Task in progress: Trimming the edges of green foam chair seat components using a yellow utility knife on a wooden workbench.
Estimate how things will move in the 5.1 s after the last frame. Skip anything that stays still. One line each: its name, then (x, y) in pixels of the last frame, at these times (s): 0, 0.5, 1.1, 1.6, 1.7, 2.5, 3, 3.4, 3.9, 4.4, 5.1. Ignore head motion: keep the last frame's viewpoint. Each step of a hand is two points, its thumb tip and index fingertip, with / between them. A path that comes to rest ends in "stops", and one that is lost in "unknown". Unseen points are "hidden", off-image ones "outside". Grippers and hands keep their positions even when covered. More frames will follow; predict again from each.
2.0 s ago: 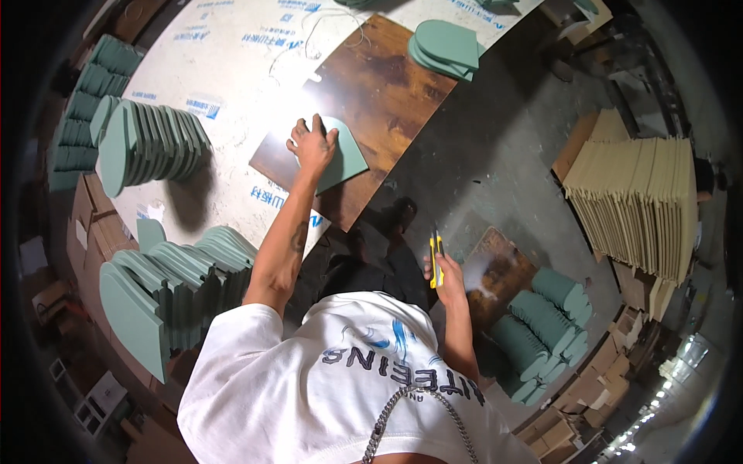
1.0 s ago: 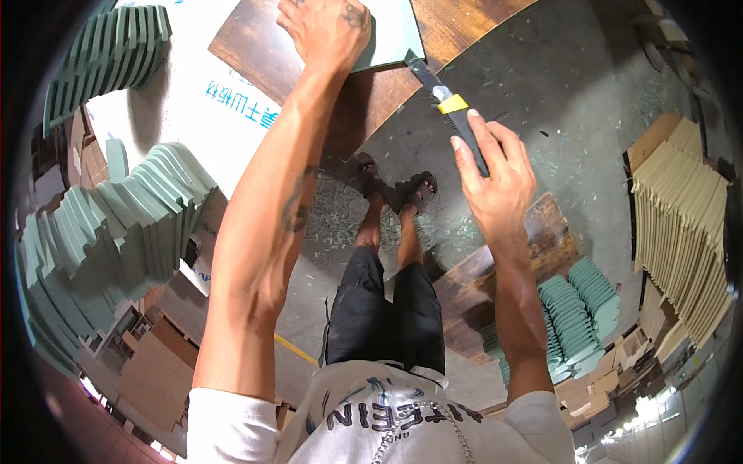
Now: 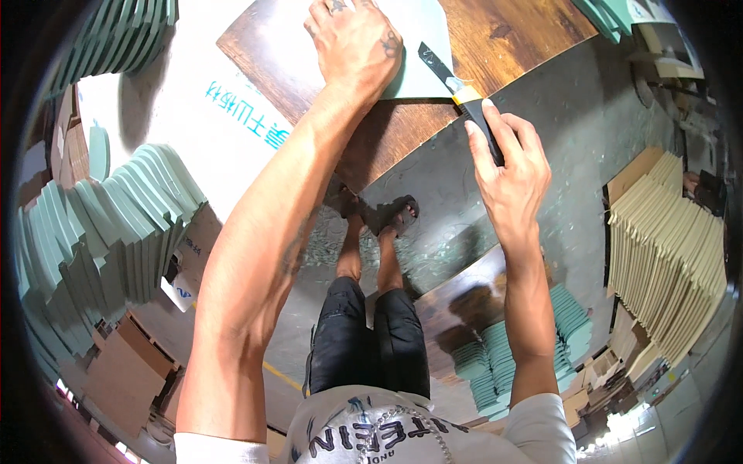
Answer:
yellow and black utility knife: (468, 99) (464, 33) (485, 56) (486, 41) (481, 34) (477, 36) outside (470, 23) (453, 5) outside outside
green arch-shaped foam piece: (398, 44) (394, 45) (393, 48) (391, 46) (391, 46) (376, 35) (375, 30) (367, 15) (362, 19) (355, 11) (360, 6)
left hand: (366, 20)/outside (378, 21)/outside (381, 13)/outside (389, 24)/outside (388, 28)/outside (331, 24)/(302, 18) (346, 22)/(318, 16) outside (334, 2)/(294, 10) outside outside
right hand: (472, 130)/(487, 107) (477, 56)/(486, 39) (501, 82)/(506, 59) (506, 64)/(501, 33) (501, 56)/(495, 25) (502, 59)/(492, 25) (473, 18)/outside (496, 40)/(480, 9) (477, 23)/outside outside outside

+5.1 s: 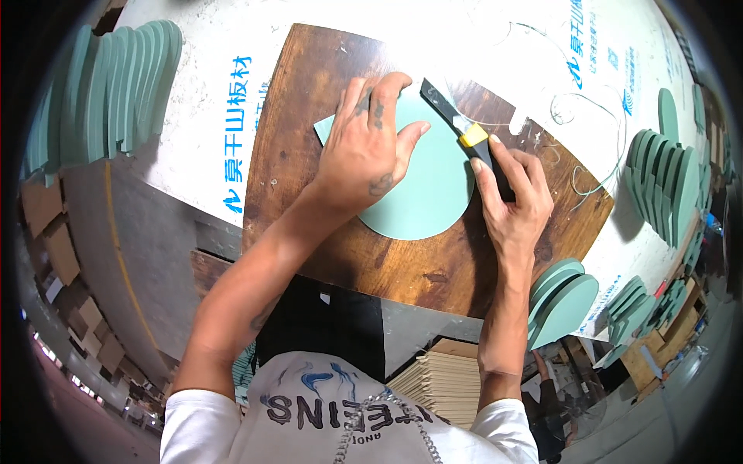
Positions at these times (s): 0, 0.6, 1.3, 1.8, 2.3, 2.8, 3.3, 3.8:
yellow and black utility knife: (472, 137) (474, 143) (475, 184) (475, 154) (535, 219) (373, 335) (332, 347) (459, 318)
green arch-shaped foam piece: (403, 162) (406, 165) (405, 181) (402, 178) (391, 200) (400, 224) (423, 268) (425, 275)
left hand: (424, 127)/(412, 80) (422, 134)/(413, 110) (415, 156)/(405, 149) (417, 148)/(402, 147) (405, 163)/(448, 157) (434, 202)/(462, 175) (437, 268)/(483, 253) (449, 272)/(485, 266)
right hand: (477, 166)/(495, 141) (476, 173)/(497, 149) (470, 213)/(495, 189) (472, 182)/(495, 160) (537, 245)/(515, 210) (369, 349)/(368, 323) (345, 350)/(350, 342) (467, 310)/(486, 307)

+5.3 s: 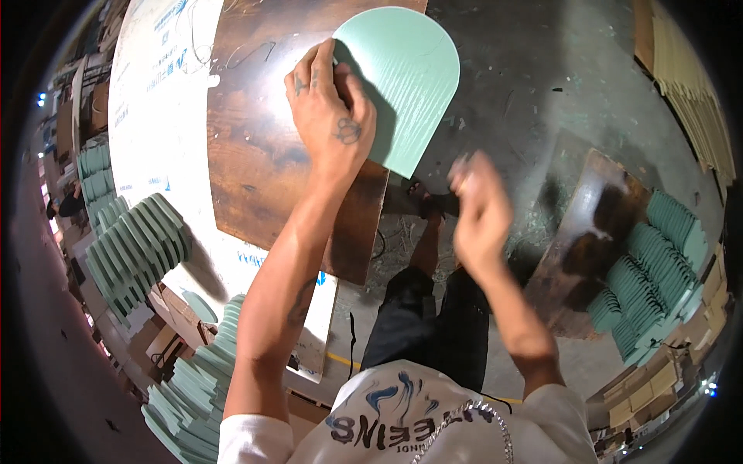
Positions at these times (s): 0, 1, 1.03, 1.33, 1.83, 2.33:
yellow and black utility knife: (462, 180) (480, 193) (480, 194) (464, 107) (458, 64) (452, 59)
green arch-shaped foam piece: (389, 87) (360, 110) (356, 108) (368, 108) (375, 115) (378, 114)
left hand: (336, 90)/(328, 45) (358, 52)/(349, 12) (356, 52)/(352, 12) (371, 59)/(366, 34) (385, 65)/(379, 39) (384, 62)/(380, 36)
right hand: (462, 179)/(462, 148) (497, 154)/(503, 128) (495, 162)/(501, 137) (463, 107)/(460, 83) (446, 57)/(440, 36) (451, 60)/(441, 35)

